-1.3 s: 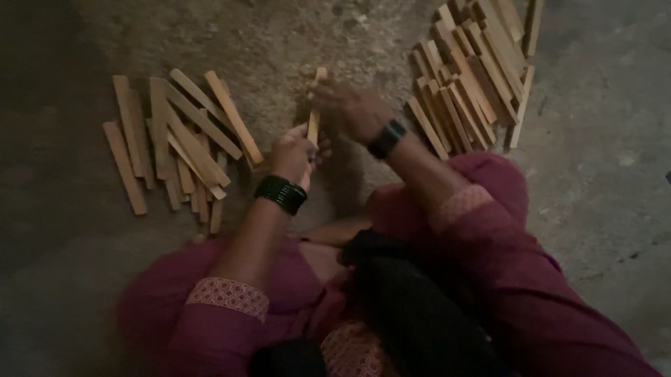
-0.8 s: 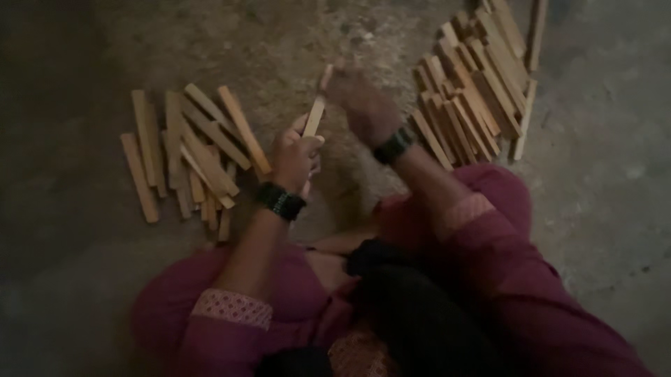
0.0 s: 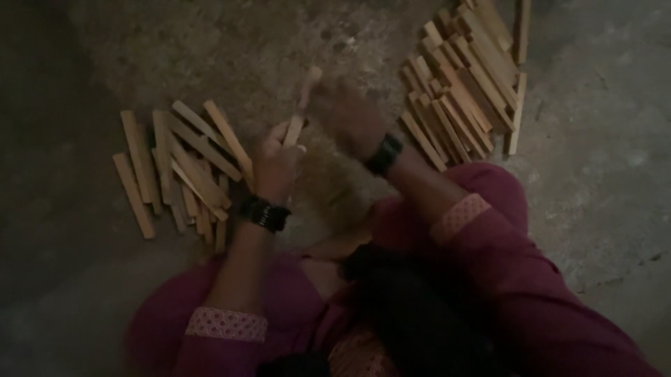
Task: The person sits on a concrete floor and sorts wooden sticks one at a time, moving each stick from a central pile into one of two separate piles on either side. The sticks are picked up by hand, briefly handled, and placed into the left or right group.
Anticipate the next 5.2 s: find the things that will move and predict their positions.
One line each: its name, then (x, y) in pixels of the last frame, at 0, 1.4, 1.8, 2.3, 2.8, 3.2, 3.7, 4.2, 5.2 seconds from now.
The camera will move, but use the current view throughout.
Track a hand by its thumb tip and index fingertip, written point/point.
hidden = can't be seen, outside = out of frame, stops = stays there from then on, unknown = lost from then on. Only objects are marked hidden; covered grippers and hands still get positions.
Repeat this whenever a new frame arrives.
light wooden stick: (295, 128) (304, 126) (293, 121) (284, 125) (285, 123) (288, 103) (294, 118) (301, 118) (298, 123)
dark sandpaper piece: hidden (309, 89) (304, 92) (297, 96) (304, 87) (309, 81) (316, 73) (344, 62) hidden
left hand: (299, 149)/(303, 127) (305, 153)/(309, 132) (295, 140)/(287, 133) (291, 141)/(282, 132) (283, 143)/(280, 130) (280, 139)/(277, 129) (289, 139)/(284, 129) (299, 141)/(287, 128) (291, 131)/(298, 129)
right hand: (335, 113)/(306, 103) (320, 100)/(300, 98) (323, 109)/(296, 106) (318, 110)/(296, 102) (315, 110)/(297, 103) (306, 121)/(290, 115) (336, 77)/(316, 67) (350, 64)/(353, 60) (326, 89)/(309, 83)

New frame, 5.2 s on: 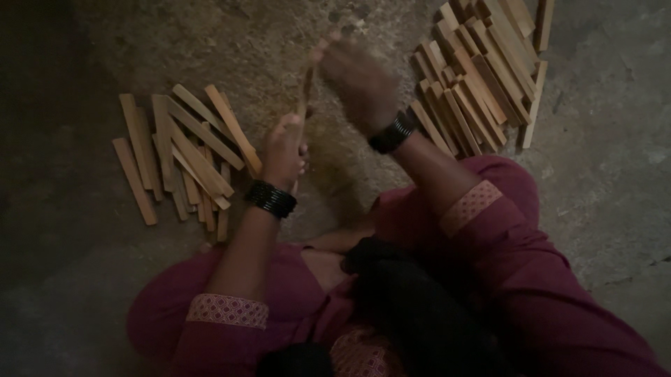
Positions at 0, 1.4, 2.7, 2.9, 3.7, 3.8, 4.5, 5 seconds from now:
light wooden stick: (303, 110) (295, 122) (314, 120) (300, 124) (315, 116) (315, 116) (297, 121) (309, 112)
left hand: (295, 118)/(303, 116) (271, 111)/(293, 109) (306, 126)/(305, 122) (274, 116)/(285, 144) (306, 135)/(301, 117) (309, 127)/(311, 125) (278, 102)/(304, 127) (304, 117)/(302, 99)
right hand: (333, 75)/(315, 68) (323, 98)/(299, 77) (320, 92)/(305, 72) (313, 96)/(294, 77) (323, 77)/(309, 56) (329, 89)/(318, 59) (320, 99)/(296, 78) (322, 88)/(307, 69)

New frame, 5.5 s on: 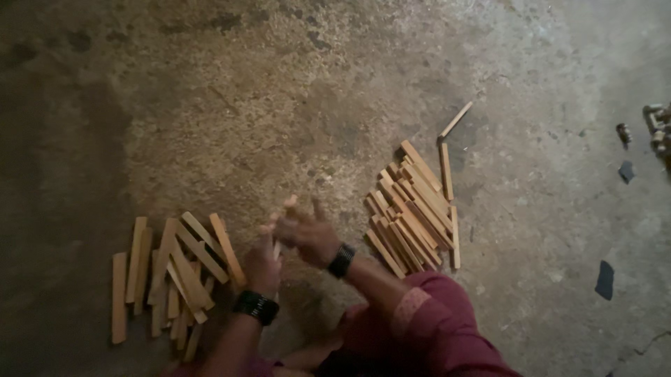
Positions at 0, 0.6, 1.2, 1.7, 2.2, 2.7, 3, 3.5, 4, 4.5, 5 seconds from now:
light wooden stick: (278, 246) (280, 247) (288, 235) (282, 217) (284, 231) (280, 240) (272, 226) (277, 239) (267, 228) (273, 240) (271, 236)
dark sandpaper piece: hidden hidden hidden (274, 250) (315, 191) (292, 213) (273, 242) (294, 205) (274, 245) (288, 213) (281, 230)
left hand: (274, 229)/(285, 240) (269, 229)/(284, 228) (267, 235)/(284, 241) (267, 242)/(260, 227) (287, 241)/(289, 236) (259, 230)/(281, 233) (248, 235)/(270, 249) (269, 239)/(267, 238) (256, 248)/(254, 255) (262, 239)/(264, 254) (259, 236)/(265, 253)
right hand: (297, 225)/(278, 217) (296, 225)/(279, 213) (305, 210)/(290, 201) (291, 227)/(267, 227) (314, 195)/(317, 191) (294, 210)/(297, 206) (279, 238)/(275, 235) (286, 215)/(284, 208) (284, 233)/(276, 227) (288, 219)/(279, 216) (285, 233)/(276, 225)

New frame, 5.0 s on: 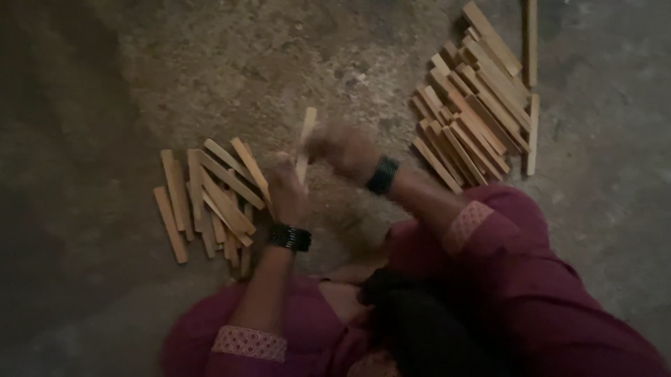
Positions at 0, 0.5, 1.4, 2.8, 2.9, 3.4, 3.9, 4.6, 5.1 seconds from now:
light wooden stick: (303, 155) (299, 152) (303, 158) (281, 132) (272, 139) (332, 172) (296, 164) (292, 134) (300, 148)
dark sandpaper piece: (311, 149) (306, 154) (318, 130) (306, 153) (302, 153) (323, 136) (307, 145) (315, 130) (320, 119)
left hand: (289, 158)/(301, 173) (296, 168)/(299, 166) (305, 168)/(298, 158) (297, 155)/(281, 136) (295, 149)/(261, 130) (335, 184)/(330, 187) (281, 152)/(299, 162) (278, 146)/(297, 144) (301, 161)/(295, 152)
right hand: (316, 152)/(305, 144) (308, 145)/(298, 144) (320, 127)/(316, 129) (301, 166)/(289, 166) (303, 160)/(293, 159) (334, 129)/(323, 128) (316, 132)/(301, 125) (319, 148)/(308, 135) (322, 125)/(304, 119)

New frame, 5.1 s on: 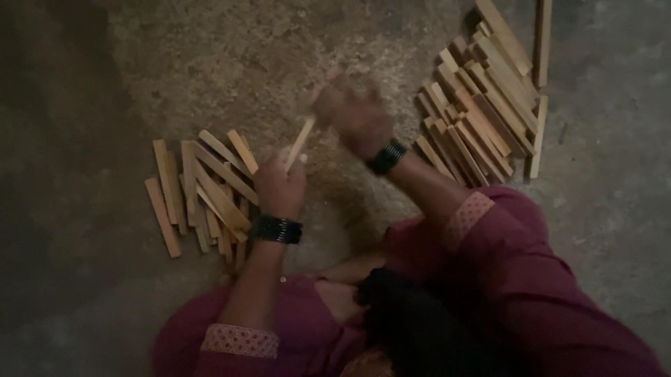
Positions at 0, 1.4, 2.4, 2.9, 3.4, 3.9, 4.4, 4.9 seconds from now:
light wooden stick: (300, 142) (332, 117) (306, 147) (314, 156) (304, 138) (301, 157) (304, 159) (314, 152)
dark sandpaper piece: (322, 113) hidden hidden hidden (342, 117) hidden hidden hidden
left hand: (300, 157)/(295, 146) (312, 143)/(325, 150) (300, 161)/(311, 175) (294, 163)/(310, 158) (309, 159)/(306, 147) (276, 146)/(303, 150) (265, 153)/(290, 163) (266, 161)/(307, 160)
right hand: (323, 119)/(304, 112) (356, 137)/(329, 129) (332, 145)/(312, 127) (336, 148)/(314, 125) (344, 123)/(335, 109) (327, 144)/(304, 134) (321, 144)/(306, 127) (337, 127)/(323, 109)

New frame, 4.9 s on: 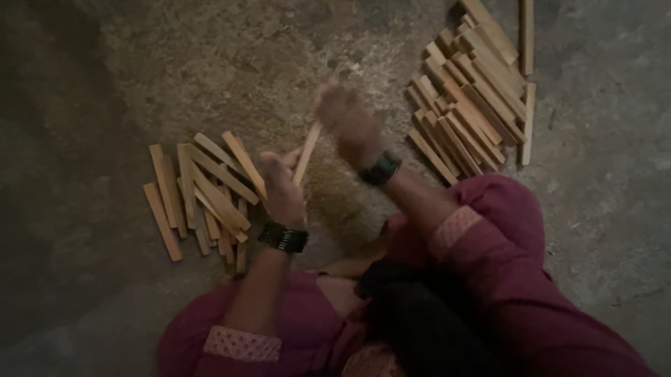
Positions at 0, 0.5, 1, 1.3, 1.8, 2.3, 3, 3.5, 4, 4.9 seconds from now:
light wooden stick: (308, 150) (302, 127) (303, 145) (303, 134) (304, 138) (302, 155) (301, 159) (306, 158) (314, 137) (307, 138)
dark sandpaper piece: hidden (287, 171) (316, 124) (332, 98) (319, 111) hidden hidden hidden (335, 105) hidden
left hand: (262, 160)/(302, 158) (255, 152)/(285, 158) (299, 169)/(298, 148) (304, 155)/(305, 146) (307, 148)/(308, 156) (306, 161)/(305, 157) (305, 165)/(304, 156) (305, 157)/(303, 157) (309, 157)/(313, 154) (303, 162)/(297, 150)
right hand: (330, 124)/(316, 107) (306, 141)/(293, 135) (326, 131)/(301, 113) (344, 107)/(335, 82) (327, 122)/(315, 104) (312, 133)/(300, 124) (314, 149)/(300, 133) (310, 145)/(302, 128) (332, 106)/(321, 101) (326, 114)/(305, 97)

